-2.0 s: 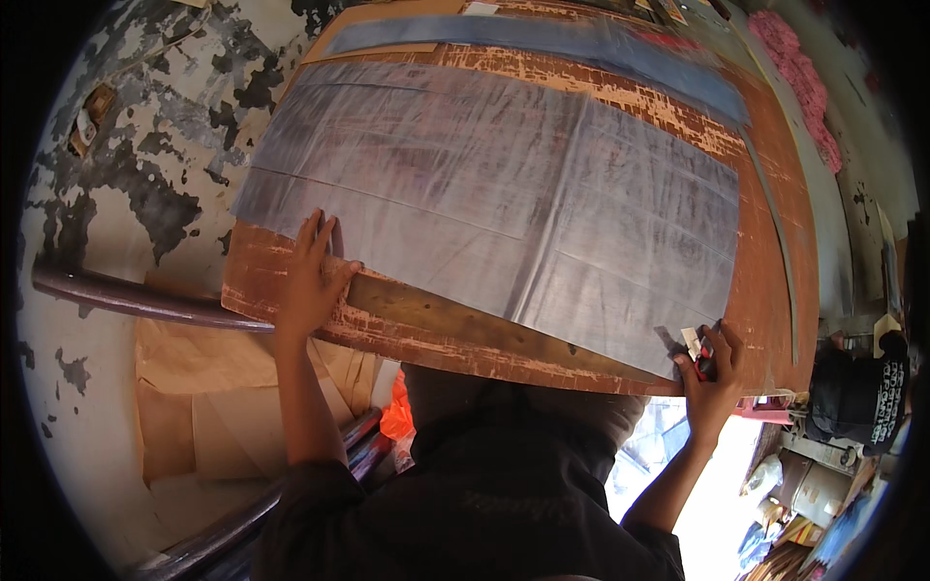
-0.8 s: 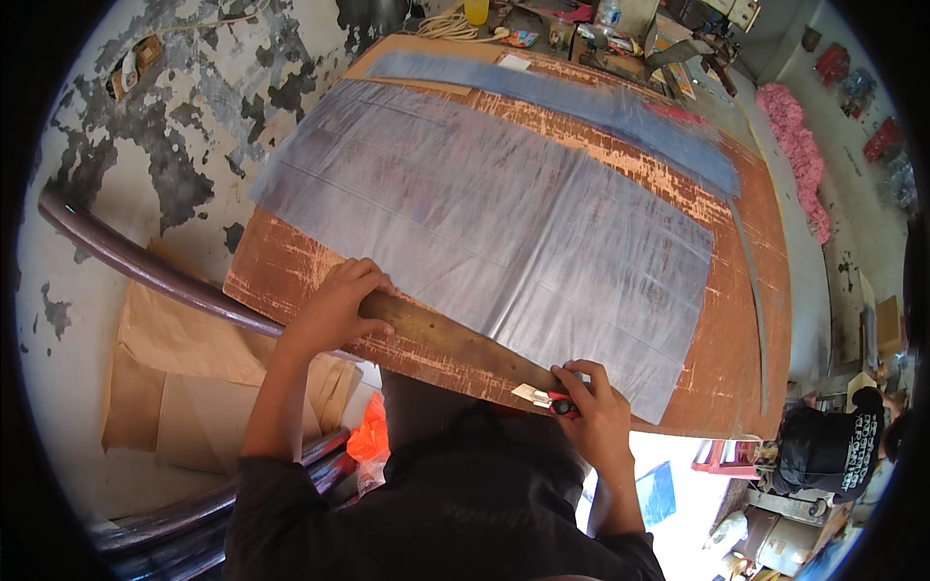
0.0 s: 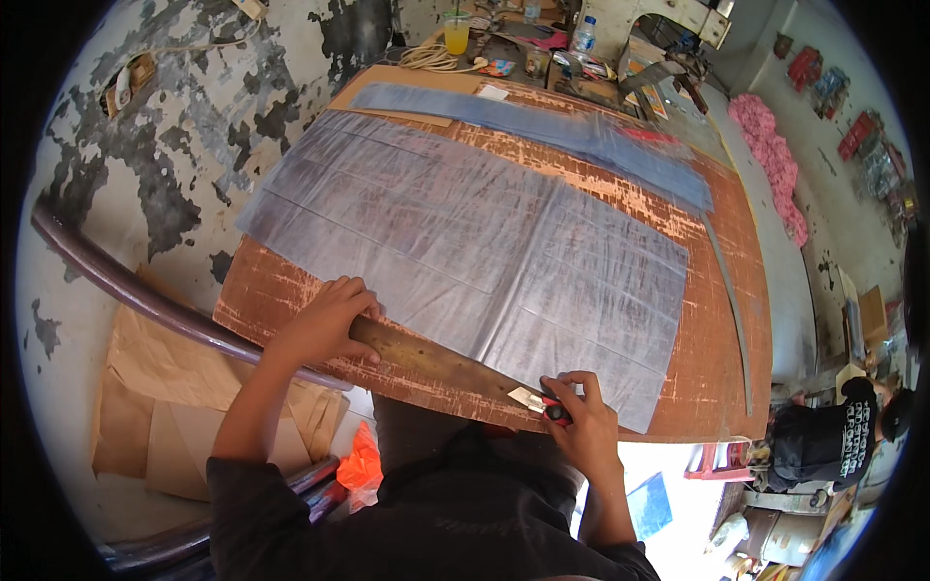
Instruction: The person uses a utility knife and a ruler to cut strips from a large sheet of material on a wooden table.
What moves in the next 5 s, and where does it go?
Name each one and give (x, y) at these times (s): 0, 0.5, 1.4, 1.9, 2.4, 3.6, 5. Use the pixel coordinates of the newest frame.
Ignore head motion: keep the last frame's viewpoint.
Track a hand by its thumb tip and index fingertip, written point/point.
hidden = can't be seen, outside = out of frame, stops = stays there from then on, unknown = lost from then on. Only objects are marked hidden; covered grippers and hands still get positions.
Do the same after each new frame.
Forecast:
red utility knife: (543, 407) (566, 391) (536, 423) (520, 441) (514, 442) (580, 401) (555, 431)
wide brown ruler: (443, 365) (446, 367) (440, 395) (441, 408) (419, 424) (472, 342) (444, 363)
large translucent plastic sheet: (472, 254) (472, 254) (472, 254) (472, 254) (472, 254) (474, 250) (451, 274)
left hand: (371, 361)/(372, 320) (368, 364)/(369, 323) (365, 404)/(355, 361) (355, 418)/(351, 377) (306, 397)/(310, 385) (464, 347)/(414, 273) (444, 354)/(384, 293)
right hand: (544, 419)/(547, 383) (555, 405)/(563, 376) (546, 431)/(537, 395) (538, 448)/(526, 409) (533, 449)/(516, 405) (574, 412)/(570, 347) (546, 436)/(544, 380)

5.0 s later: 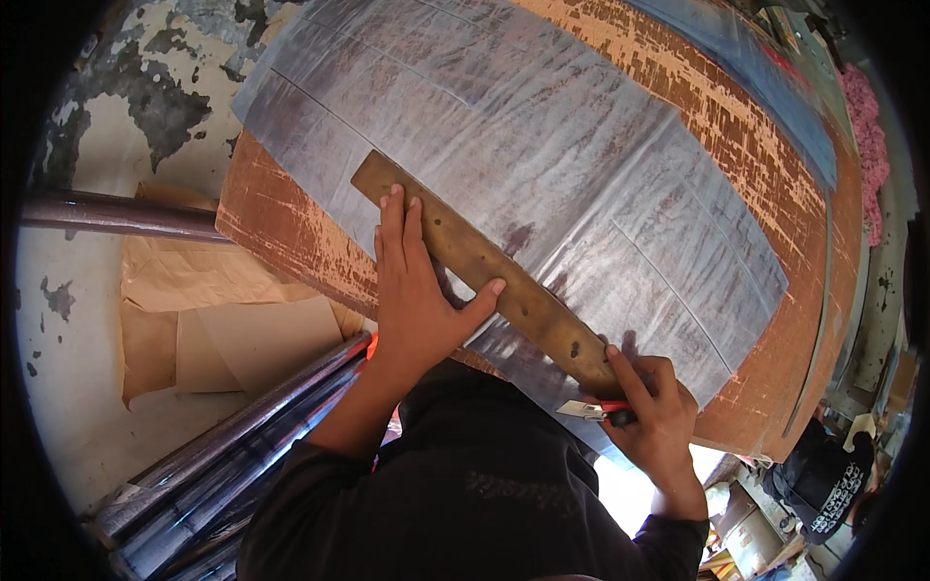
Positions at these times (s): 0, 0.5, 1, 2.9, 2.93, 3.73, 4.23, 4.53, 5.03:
red utility knife: (603, 411) (596, 408) (597, 406) (635, 379) (633, 369) (501, 259) (504, 260) (520, 260) (625, 340)
wide brown ruler: (491, 273) (485, 271) (489, 274) (490, 276) (490, 274) (473, 264) (470, 261) (470, 263) (491, 278)
left hand: (491, 282)/(415, 196) (483, 275)/(412, 193) (486, 284)/(416, 202) (512, 316)/(418, 207) (513, 316)/(418, 207) (507, 324)/(419, 213) (505, 323)/(422, 210) (508, 324)/(422, 209) (502, 316)/(423, 206)
right hand: (591, 406)/(610, 347) (587, 407)/(604, 345) (597, 414)/(606, 346) (623, 396)/(634, 343) (621, 391)/(631, 340) (540, 315)/(508, 232) (539, 317)/(508, 236) (545, 311)/(537, 243) (605, 362)/(628, 339)

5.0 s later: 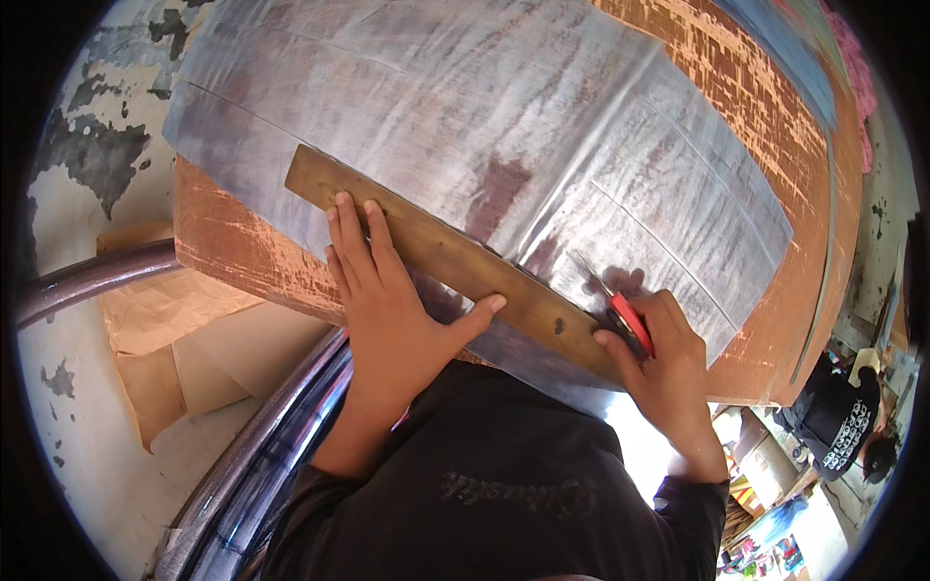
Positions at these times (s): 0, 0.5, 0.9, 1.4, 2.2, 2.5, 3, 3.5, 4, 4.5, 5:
red utility knife: (620, 309) (622, 298) (525, 272) (495, 261) (587, 314) (576, 309) (545, 278) (593, 323) (545, 274) (535, 282) (591, 322)
left hand: (482, 298)/(370, 199) (497, 307)/(386, 213) unknown
right hand: (601, 336)/(624, 308) (596, 331)/(624, 303) (560, 315)/(538, 255) (550, 325)/(506, 247) (632, 365)/(589, 291) (630, 360)/(569, 284) (553, 322)/(491, 244) (614, 365)/(550, 286) (585, 337)/(524, 255) (558, 333)/(496, 255) (623, 363)/(551, 285)

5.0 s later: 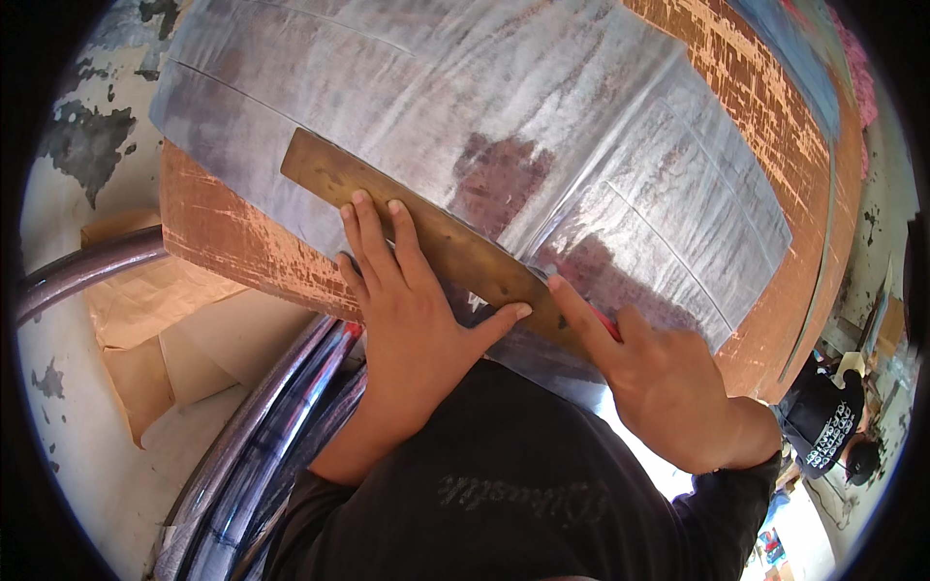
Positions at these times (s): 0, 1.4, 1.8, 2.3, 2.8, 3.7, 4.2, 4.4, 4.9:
red utility knife: (599, 320) (608, 322) (630, 214) (601, 96) (576, 336) (716, 270) (657, 399) (674, 413) (766, 435)
wide brown ruler: (459, 256) (464, 257) (470, 258) (477, 260) (460, 253) (613, 145) (629, 164) stops
large translucent plastic sheet: (488, 138) (488, 138) (488, 138) (531, 107) (543, 91) stops
translucent plastic strip: hidden hidden hidden (430, 267) (430, 267) (446, 246) (433, 230) (441, 222) (448, 264)
right hand: (627, 361)/(563, 281) (630, 365)/(573, 289) (594, 265)/(631, 176) (566, 143)/(604, 111) (564, 351)/(604, 329) (682, 275)/(719, 260) (628, 398)/(640, 402) (630, 397)/(650, 409) (735, 406)/(744, 424)

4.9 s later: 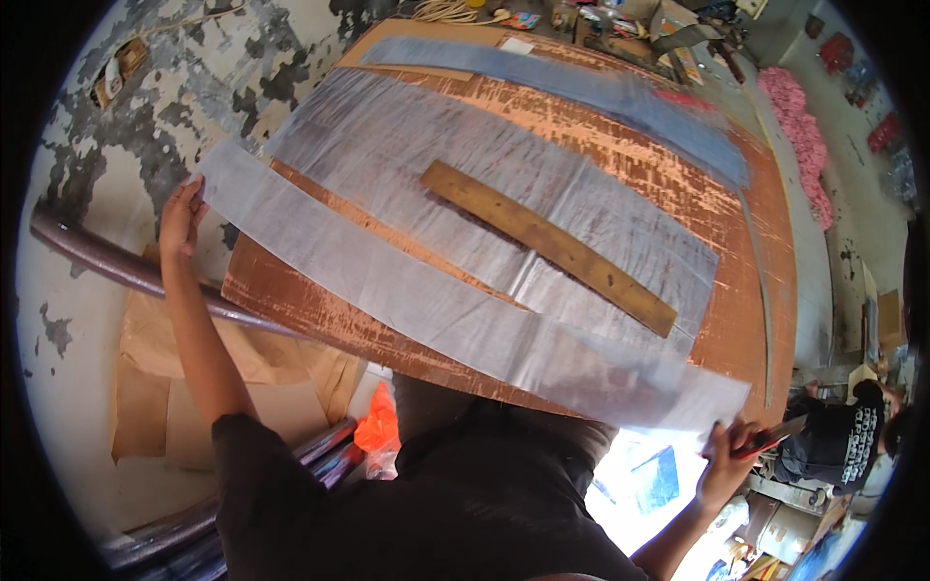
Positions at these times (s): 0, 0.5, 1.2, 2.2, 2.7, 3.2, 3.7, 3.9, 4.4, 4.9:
red utility knife: (763, 440) (891, 189) (701, 284) (596, 394) (577, 393) (609, 394) (701, 349) (695, 351) (697, 345) (695, 340)
wide brown ruler: (552, 241) (552, 241) (552, 241) (506, 291) (493, 299) (496, 312) (489, 320) (487, 319) stops
large translucent plastic sheet: (501, 200) (501, 200) (501, 200) (485, 252) (494, 255) (494, 255) (519, 274) (515, 277) (511, 272) (507, 269)
translucent plastic strip: (458, 320) (616, 47) (596, 84) stops
left hand: (202, 174)/(206, 170) outside (415, 236)/(401, 192) (473, 316)/(437, 272) (459, 277)/(413, 228) (455, 278)/(412, 226) stops
right hand: (721, 428)/(738, 443) (855, 169)/(861, 191) (681, 293)/(699, 276) (583, 397)/(610, 382) (565, 393)/(589, 380) (592, 389)/(614, 379) (696, 355)/(708, 336) stops

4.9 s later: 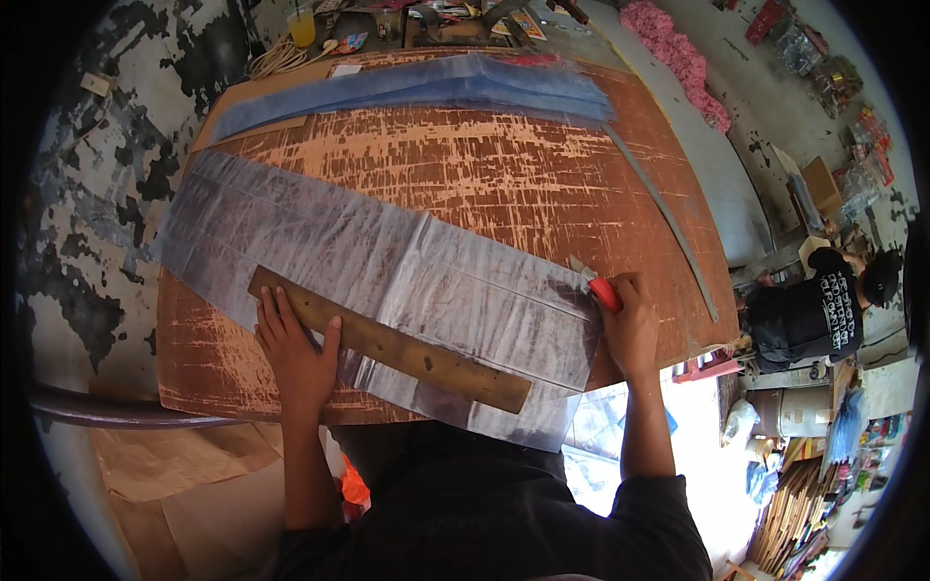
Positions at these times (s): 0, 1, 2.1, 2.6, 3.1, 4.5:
red utility knife: (600, 289) (615, 268) (516, 413) (514, 415) stops
left hand: (334, 320)/(276, 289) (331, 319)/(277, 288) (345, 335)/(284, 295) (343, 337)/(282, 294) (367, 352)/(280, 294) (365, 353)/(282, 294)
right hand: (607, 300)/(611, 285) (598, 288)/(598, 287) (520, 423)/(510, 371) (520, 421)/(508, 372) (527, 426)/(513, 375) (526, 420)/(503, 374)

